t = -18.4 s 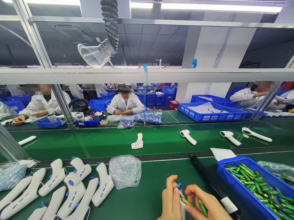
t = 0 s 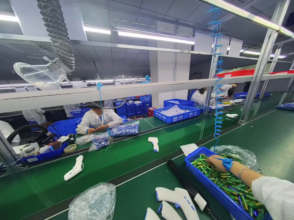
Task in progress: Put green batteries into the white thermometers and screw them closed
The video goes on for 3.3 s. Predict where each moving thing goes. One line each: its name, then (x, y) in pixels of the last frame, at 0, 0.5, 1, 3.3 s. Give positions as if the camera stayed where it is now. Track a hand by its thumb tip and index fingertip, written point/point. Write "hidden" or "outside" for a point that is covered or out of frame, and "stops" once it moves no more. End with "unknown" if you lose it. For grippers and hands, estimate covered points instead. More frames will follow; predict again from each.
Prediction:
small bunch of green batteries: hidden (182, 183) outside hidden
right hand: (206, 163)/(212, 166) (179, 184)/(177, 179) outside outside

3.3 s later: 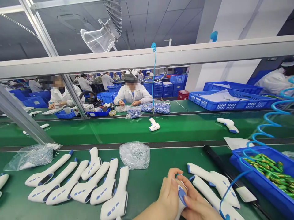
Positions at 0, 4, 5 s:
white thermometer with blue cap: (181, 202) (142, 183) (142, 183)
small bunch of green batteries: hidden (216, 183) (189, 175)
left hand: (171, 176)/(181, 175) (174, 167)/(189, 186) (173, 170)/(180, 176)
right hand: (187, 193)/(176, 177) (216, 176)/(215, 173) (193, 177)/(183, 170)

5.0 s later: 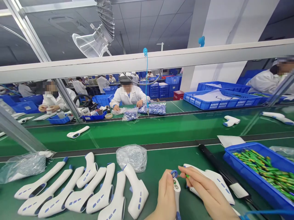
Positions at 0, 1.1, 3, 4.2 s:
white thermometer with blue cap: (176, 197) (176, 194) (176, 190) (180, 174)
small bunch of green batteries: (185, 176) (177, 183) hidden hidden
left hand: (169, 171)/(177, 177) (170, 177)/(176, 175) (166, 180)/(166, 169) (173, 154)/(178, 158)
right hand: (188, 178)/(179, 171) (183, 187)/(179, 188) (178, 186)/(170, 173) unknown

